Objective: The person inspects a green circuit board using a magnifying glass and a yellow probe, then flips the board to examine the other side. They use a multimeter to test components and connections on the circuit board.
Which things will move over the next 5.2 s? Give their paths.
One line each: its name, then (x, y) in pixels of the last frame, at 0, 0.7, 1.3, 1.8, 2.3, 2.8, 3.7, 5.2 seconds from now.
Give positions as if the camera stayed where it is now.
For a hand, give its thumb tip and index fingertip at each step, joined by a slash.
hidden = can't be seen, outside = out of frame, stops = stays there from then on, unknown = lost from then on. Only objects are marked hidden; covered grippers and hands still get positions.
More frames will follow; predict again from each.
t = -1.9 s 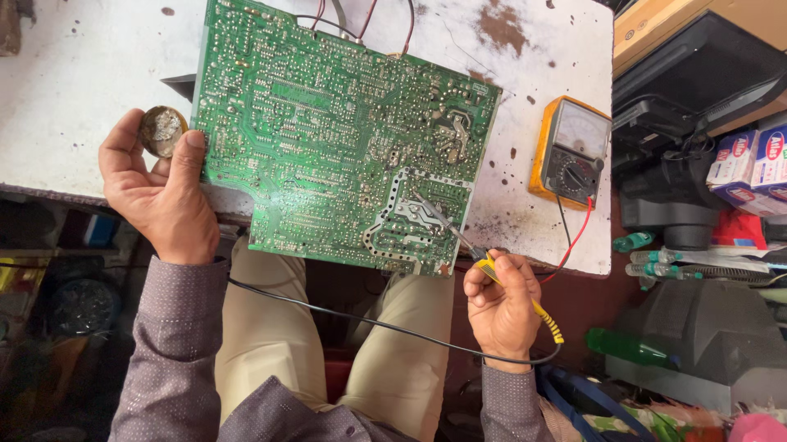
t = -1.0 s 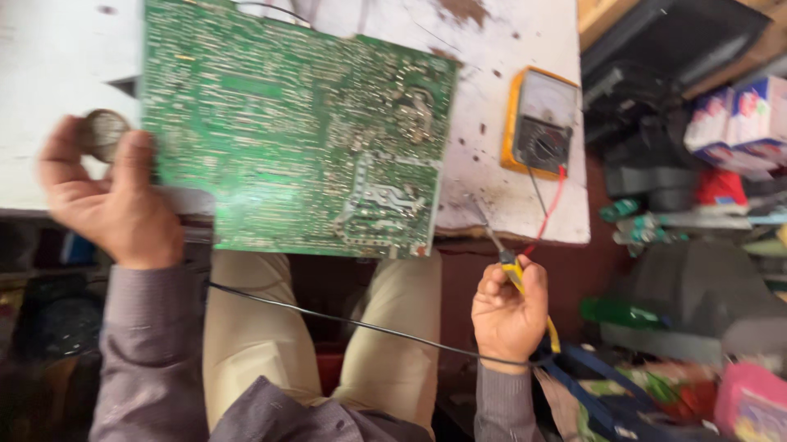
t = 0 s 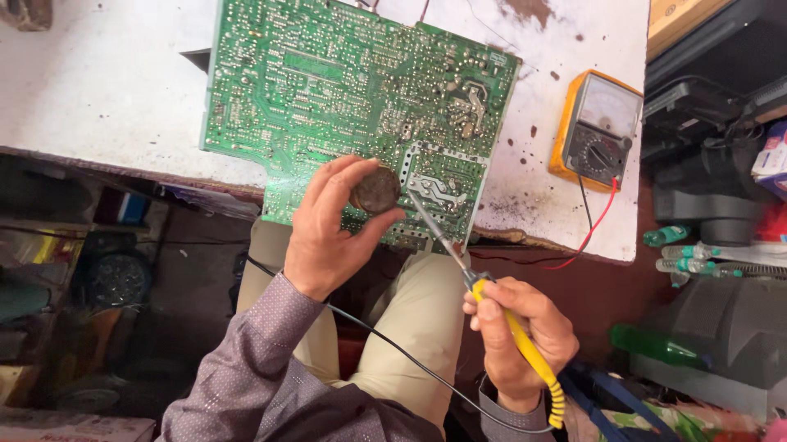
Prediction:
yellow soldering iron: (480, 290) (483, 283) (500, 247) (494, 250) (542, 267) (553, 272) (545, 285) (486, 260)
small round flux tin: (375, 189) (362, 206) (291, 165) (218, 99) (141, 103) (157, 110) stops
left hand: (398, 212)/(370, 159) (384, 223)/(358, 181) (325, 179)/(270, 142) (247, 111)/(192, 81) (173, 116)/(113, 82) (214, 165)/(223, 177) (279, 63)/(297, 68) (242, 94)/(275, 78)
right hand: (488, 302)/(492, 287) (501, 286)/(498, 277) (523, 248)/(513, 245) (512, 253)/(508, 247) (568, 273)/(556, 267) (574, 276)/(560, 271) (562, 294)/(555, 286) (495, 270)/(499, 258)

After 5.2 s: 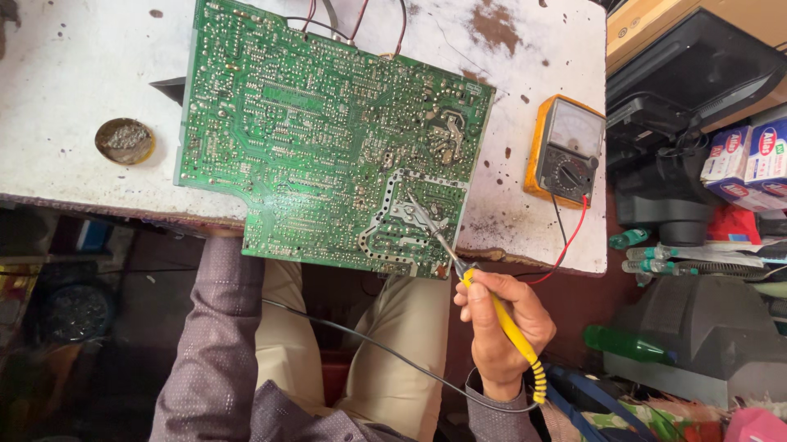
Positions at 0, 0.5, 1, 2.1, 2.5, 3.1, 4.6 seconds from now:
yellow soldering iron: (470, 279) (465, 277) (458, 280) (461, 278) (454, 277) (505, 279) (476, 274)
small round flux tin: (124, 141) (124, 141) (124, 141) (124, 141) (131, 143) (277, 185) (307, 189)
left hand: (214, 118)/(247, 101) (168, 178)/(193, 147) (73, 204)/(46, 205) (163, 173)/(88, 143) (154, 172)/(102, 150) (298, 204)/(260, 159) (335, 205)/(294, 168)
right hand: (479, 288)/(482, 276) (469, 286)/(472, 272) (454, 276)/(459, 266) (454, 275)/(459, 265) (437, 268)/(445, 260) (525, 289)/(524, 280) (489, 284)/(491, 275)

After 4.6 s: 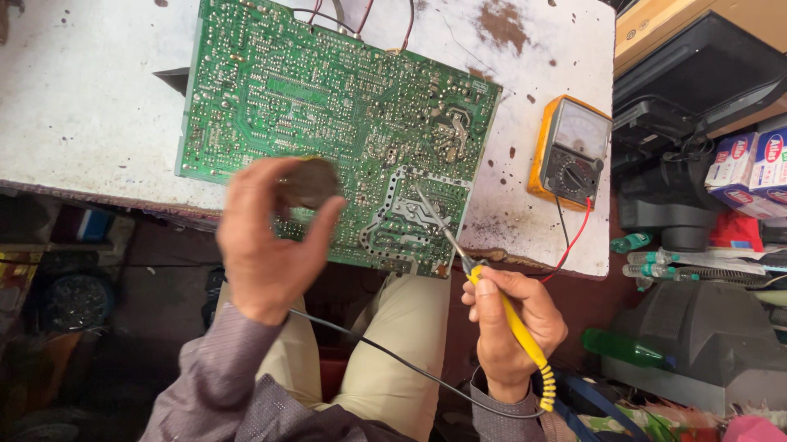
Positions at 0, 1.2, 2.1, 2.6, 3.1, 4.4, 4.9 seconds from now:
yellow soldering iron: (476, 274) (463, 275) (542, 294) (563, 280) (581, 288) (562, 312) (565, 235)
small round flux tin: (309, 183) (120, 142) stops
black magnifying glass: hidden hidden hidden hidden (300, 237) (280, 260) (296, 219)
wooden drawer: hidden hidden hidden (273, 245) (267, 255) (267, 255) (256, 221)
left hand: (336, 201)/(296, 162) (181, 211)/(162, 223) (316, 227)/(315, 197) (317, 262)/(306, 247) (328, 250)/(305, 246) (301, 280)/(288, 266) (321, 196)/(302, 181)
right hand: (489, 284)/(491, 275) (468, 282)/(473, 271) (561, 290)/(542, 293) (584, 280)/(563, 287) (604, 292)/(580, 300) (587, 313)/(562, 315) (580, 257)/(562, 270)

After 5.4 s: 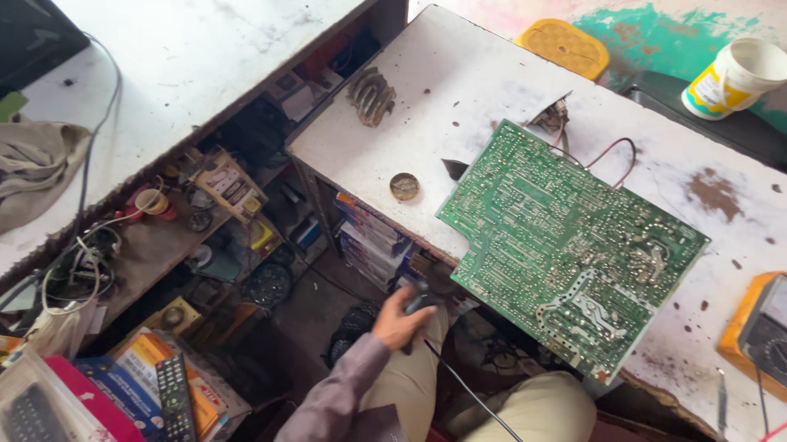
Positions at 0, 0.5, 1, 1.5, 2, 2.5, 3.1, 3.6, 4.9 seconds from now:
yellow soldering iron: (722, 408) outside outside outside outside outside (634, 412) (634, 408) (659, 433)
black magnifying glass: (418, 303) (452, 295) (427, 277) (444, 300) (468, 331) (557, 331) (566, 331) (568, 332) (573, 329)
wooden drawer: (430, 270) (423, 269) (412, 263) hidden hidden hidden hidden hidden hidden
left hand: (444, 300)/(433, 283) (467, 303)/(473, 268) (451, 289)/(440, 262) (447, 272)/(440, 251) (447, 361)/(449, 360) (534, 352)/(533, 341) (542, 356)/(545, 340) (542, 357)/(547, 344) (549, 356)/(546, 346)
right hand: outside/(712, 439) outside outside outside outside outside (635, 421)/(647, 409) (636, 415)/(651, 403) outside/(675, 429)

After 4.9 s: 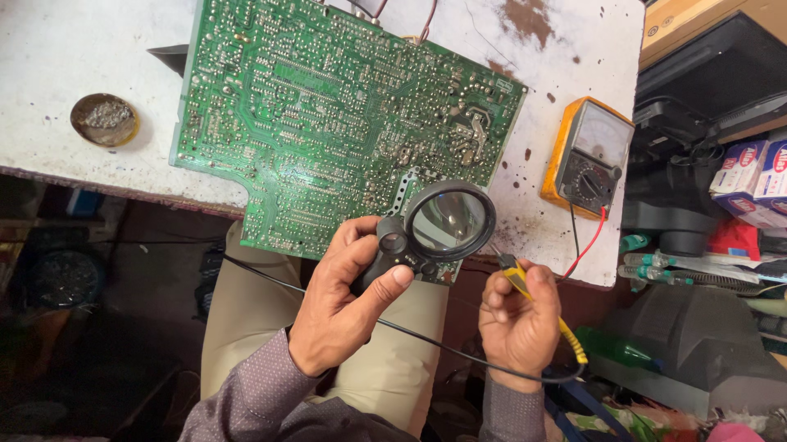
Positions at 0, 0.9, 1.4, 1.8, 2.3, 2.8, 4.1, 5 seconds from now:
yellow soldering iron: (514, 274) (507, 265) (504, 266) (503, 268) (543, 301) (499, 270) (521, 292) (491, 267)
right hand: (540, 273)/(525, 266) (530, 261)/(515, 254) (525, 261)/(512, 253) (523, 265)/(514, 262) (562, 296)/(547, 294) (523, 271)/(513, 267) (545, 292)/(534, 290) (515, 266)/(503, 261)

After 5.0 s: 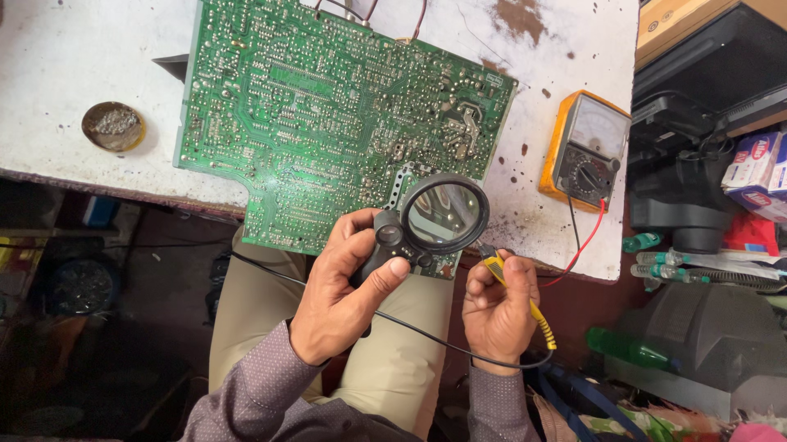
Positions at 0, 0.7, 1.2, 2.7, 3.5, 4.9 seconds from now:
yellow soldering iron: (494, 264) (492, 274) (483, 273) (527, 290) (528, 293) (544, 304)
black magnifying glass: (419, 227) (419, 227) (417, 225) (418, 233) (428, 235) (440, 251)
left hand: (404, 268)/(404, 248) (404, 268)/(404, 248) (404, 267)/(402, 242) (401, 273)/(402, 254) (412, 276)/(409, 260) (423, 290)/(416, 276)
right hand: (518, 262)/(506, 258) (504, 277)/(503, 269) (495, 279)/(496, 269) (551, 292)/(537, 282) (554, 296)/(540, 285) (570, 311)/(556, 302)

